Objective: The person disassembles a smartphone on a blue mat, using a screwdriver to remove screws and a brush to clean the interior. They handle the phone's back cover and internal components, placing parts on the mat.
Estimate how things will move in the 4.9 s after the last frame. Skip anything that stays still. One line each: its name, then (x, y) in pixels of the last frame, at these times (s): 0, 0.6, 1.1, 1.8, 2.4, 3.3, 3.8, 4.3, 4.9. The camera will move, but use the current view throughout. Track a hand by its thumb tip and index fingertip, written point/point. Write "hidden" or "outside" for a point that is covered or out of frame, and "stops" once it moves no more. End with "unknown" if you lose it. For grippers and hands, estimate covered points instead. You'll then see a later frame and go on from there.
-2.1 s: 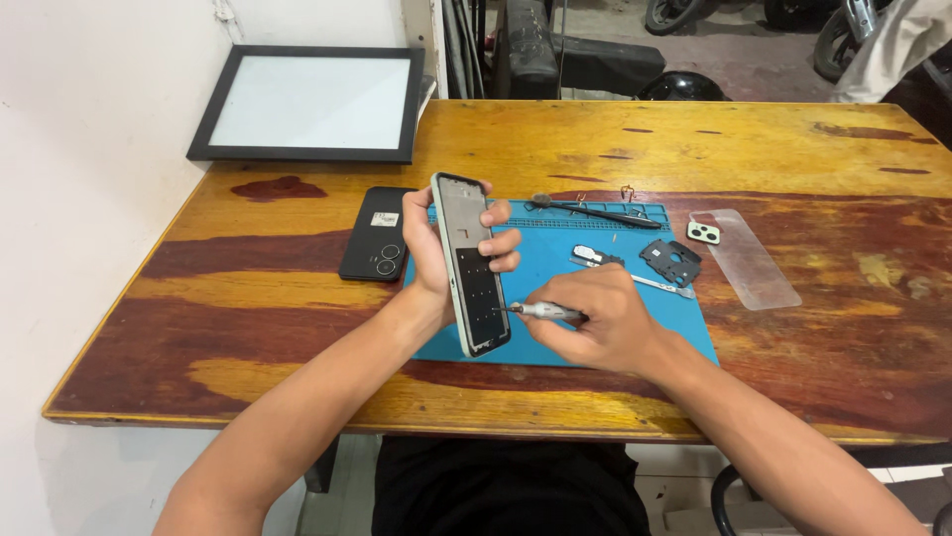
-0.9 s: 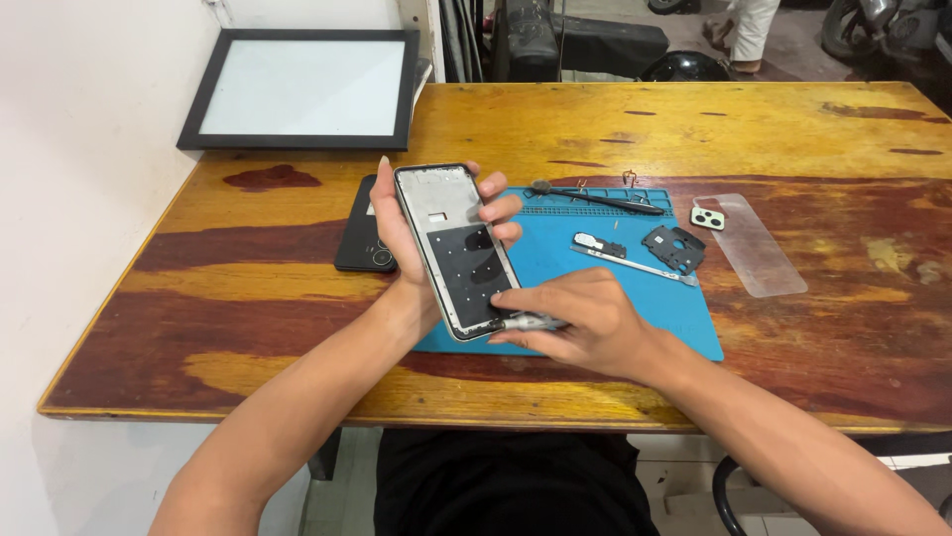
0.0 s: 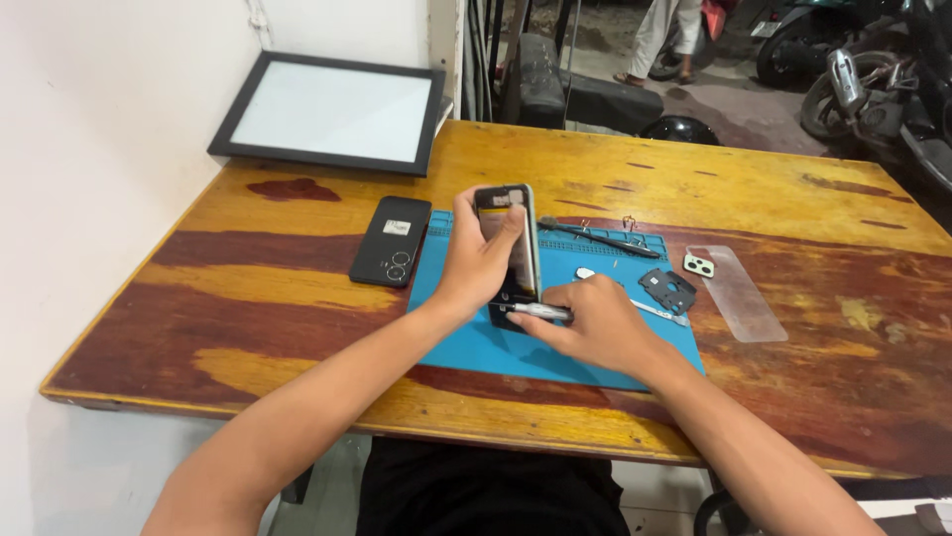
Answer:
opened smartphone chassis: (510, 256) (520, 266) (510, 259) (530, 239) (534, 257) stops
silver precision screwdriver: (537, 310) (543, 302) (579, 248) (581, 244) (593, 252) (616, 269) (618, 270) (618, 263) (612, 265)
left hand: (518, 210)/(499, 196) (541, 231)/(519, 208) (537, 222)/(517, 197) (544, 235)/(541, 211) (540, 269)/(553, 248) (542, 271)/(558, 271) (541, 273)/(555, 270) (535, 276)/(552, 261) (530, 272)/(546, 261)
right hand: (520, 323)/(546, 325) (524, 315)/(552, 318) (575, 253)/(579, 262) (584, 247)/(574, 254) (596, 258)/(587, 275) (598, 269)/(621, 273) (598, 273)/(618, 268) (598, 262)/(605, 271) (601, 271)/(618, 257)

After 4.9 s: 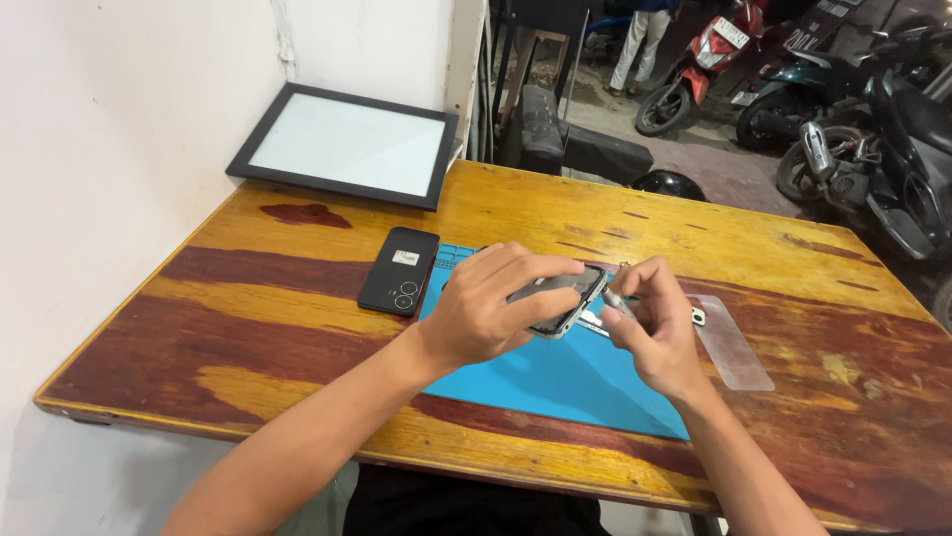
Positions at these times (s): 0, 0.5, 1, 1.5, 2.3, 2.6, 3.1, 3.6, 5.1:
opened smartphone chassis: (547, 295) (534, 275) (537, 310) (536, 317) (531, 318) (532, 322) (553, 312) (573, 338) (527, 300)
silver precision screwdriver: (620, 305) (605, 290) (616, 295) (609, 293) (580, 337) (574, 329) hidden hidden (563, 362)
left hand: (548, 306)/(567, 296) (563, 275)/(544, 247) (565, 277)/(547, 252) (565, 277)/(549, 253) (553, 263)/(551, 251) (557, 270)/(550, 253) (580, 356)/(598, 364) (602, 403)/(629, 411) (520, 250)/(508, 236)
right hand: (610, 310)/(626, 298) (615, 294)/(593, 316) (627, 277)/(592, 307) (622, 278)/(589, 309) (560, 342)/(566, 331) (559, 332)/(566, 332) (572, 342)/(577, 316) (573, 342)/(560, 308) (521, 385)/(536, 296)

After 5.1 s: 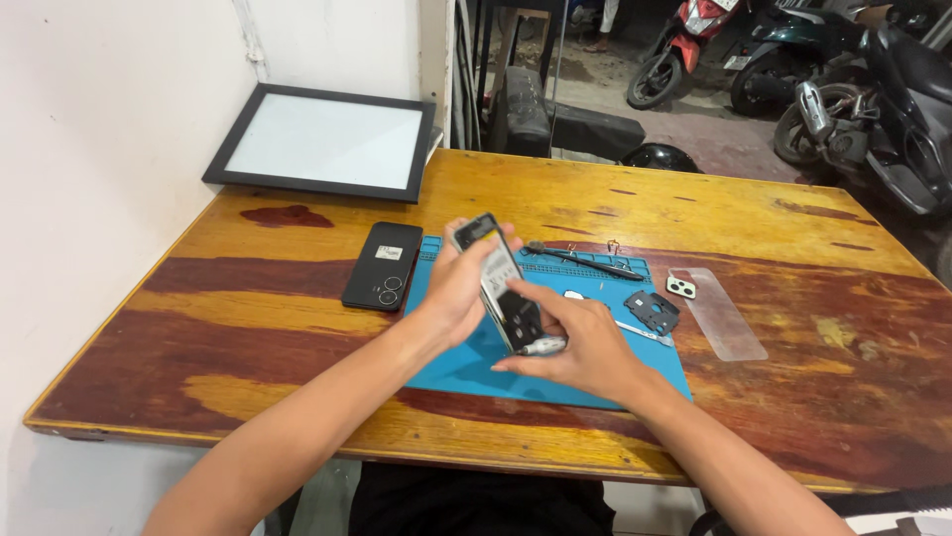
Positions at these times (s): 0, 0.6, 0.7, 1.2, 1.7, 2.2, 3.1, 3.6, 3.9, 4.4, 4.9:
opened smartphone chassis: (503, 286) (530, 291) (534, 289) (510, 295) (506, 298) (512, 300) stops
silver precision screwdriver: (541, 345) (580, 299) (594, 292) (561, 285) (548, 270) (552, 263) (556, 265) (552, 282) (550, 281) (553, 267) (561, 263)
left hand: (493, 236)/(480, 222) (517, 242)/(501, 225) (526, 251)/(507, 224) (506, 244)/(530, 244) (508, 240)/(535, 256) (519, 248)/(544, 265) (525, 260)/(542, 273) (536, 274)/(547, 280) (534, 274)/(528, 236) (525, 259)/(518, 236) (528, 259)/(519, 236)
right hand: (501, 372)/(510, 281) (546, 312)/(529, 257) (558, 309)/(537, 264) (542, 285)/(548, 296) (549, 275)/(537, 273) (555, 270)/(541, 273) (557, 271)/(543, 267) (545, 286)/(540, 271) (545, 288)/(537, 273) (553, 278)/(548, 277) (559, 269)/(554, 271)

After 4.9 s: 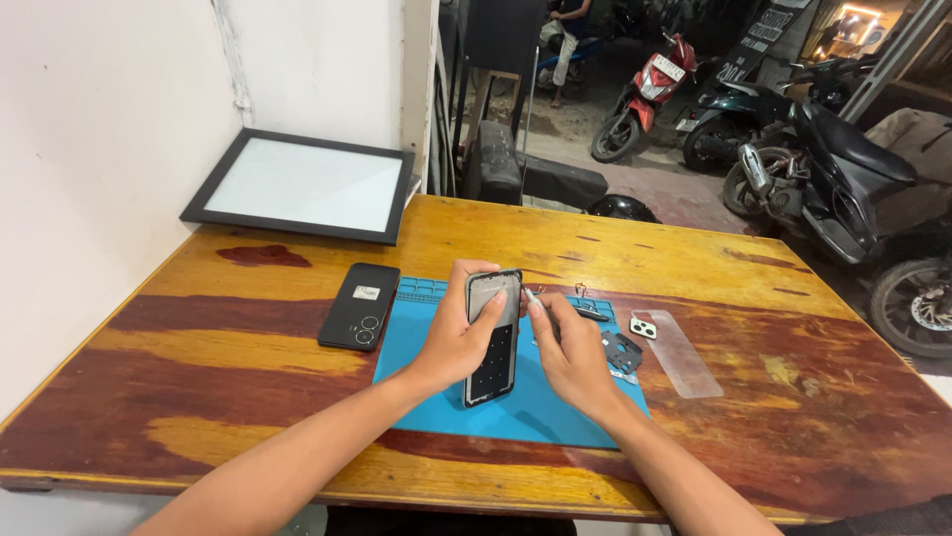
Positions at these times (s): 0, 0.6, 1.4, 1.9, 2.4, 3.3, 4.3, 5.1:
silver precision screwdriver: (534, 299) (532, 296) (532, 298) (530, 297) (531, 297) (547, 310) (538, 307) (552, 328)
left hand: (503, 295)/(495, 273) (499, 292)/(491, 268) (500, 292)/(500, 259) (500, 292)/(513, 288) (500, 293)/(510, 287) (516, 321)/(521, 279) (512, 353)/(516, 287) (495, 343)/(511, 266)
right hand: (532, 305)/(528, 307) (533, 301)/(526, 305) (534, 301)/(525, 307) (534, 301)/(525, 306) (534, 302)/(523, 308) (533, 307)/(530, 278) (525, 309)/(520, 276) (528, 310)/(522, 275)

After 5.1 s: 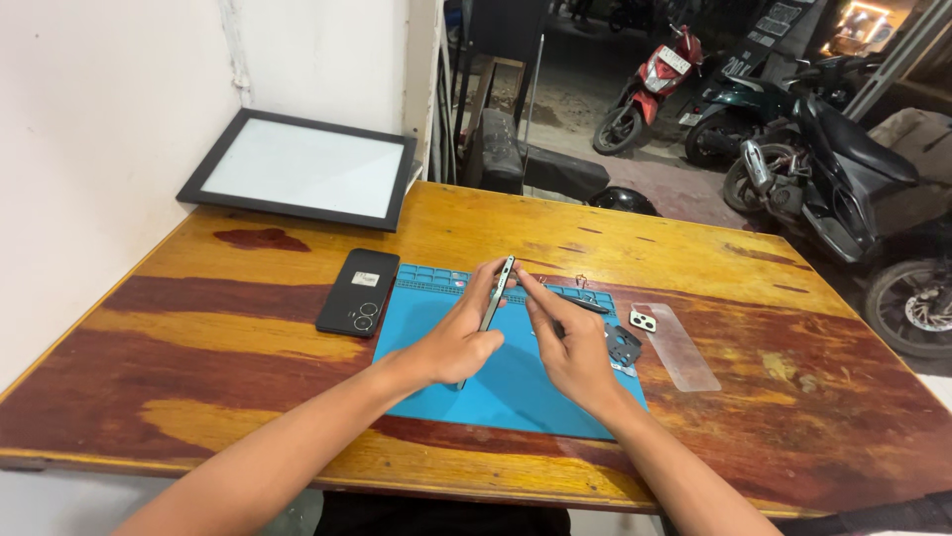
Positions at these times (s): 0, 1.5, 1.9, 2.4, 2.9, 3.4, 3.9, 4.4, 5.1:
opened smartphone chassis: (488, 316) (450, 299) (453, 295) (456, 299) (448, 296) (455, 296) (451, 294) (459, 294) (472, 297)
silver precision screwdriver: (553, 322) hidden hidden hidden hidden hidden hidden hidden (505, 327)
left hand: (495, 336)/(513, 259) (433, 239)/(460, 239) (431, 238)/(459, 234) (440, 244)/(464, 241) (432, 240)/(462, 241) (439, 241)/(475, 260) (435, 235)/(462, 237) (446, 252)/(491, 235) (474, 274)/(505, 281)
right hand: (530, 303)/(524, 268) (507, 366)/(484, 343) (498, 362)/(483, 328) (484, 297)/(471, 260) (496, 370)/(480, 334) (483, 281)/(470, 243) (503, 367)/(483, 342) (499, 360)/(478, 344) (488, 346)/(507, 338)

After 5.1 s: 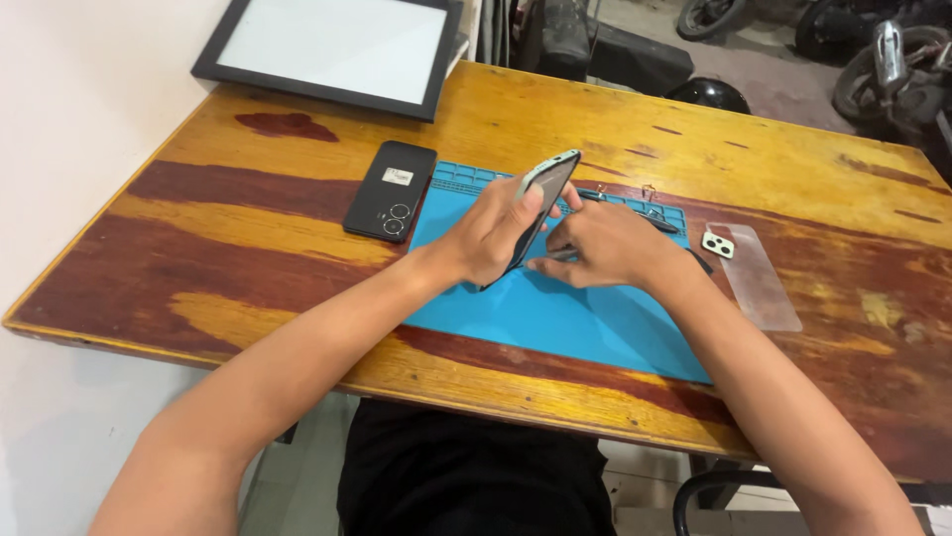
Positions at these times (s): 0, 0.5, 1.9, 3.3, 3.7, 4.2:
opened smartphone chassis: (528, 217) (528, 218) (534, 226) (529, 250) (523, 250) (528, 257)
silver precision screwdriver: (559, 255) (557, 256) (591, 195) (585, 193) stops
left hand: (534, 189)/(567, 201) (528, 175)/(577, 166) (517, 182)/(579, 166) (515, 154)/(577, 207) (498, 161)/(572, 214) (506, 175)/(570, 236)
right hand: (538, 274)/(560, 267) (533, 273)/(574, 272) (580, 194)/(597, 223) (575, 192)/(587, 227) (572, 194)/(581, 226) (568, 199)/(591, 232)

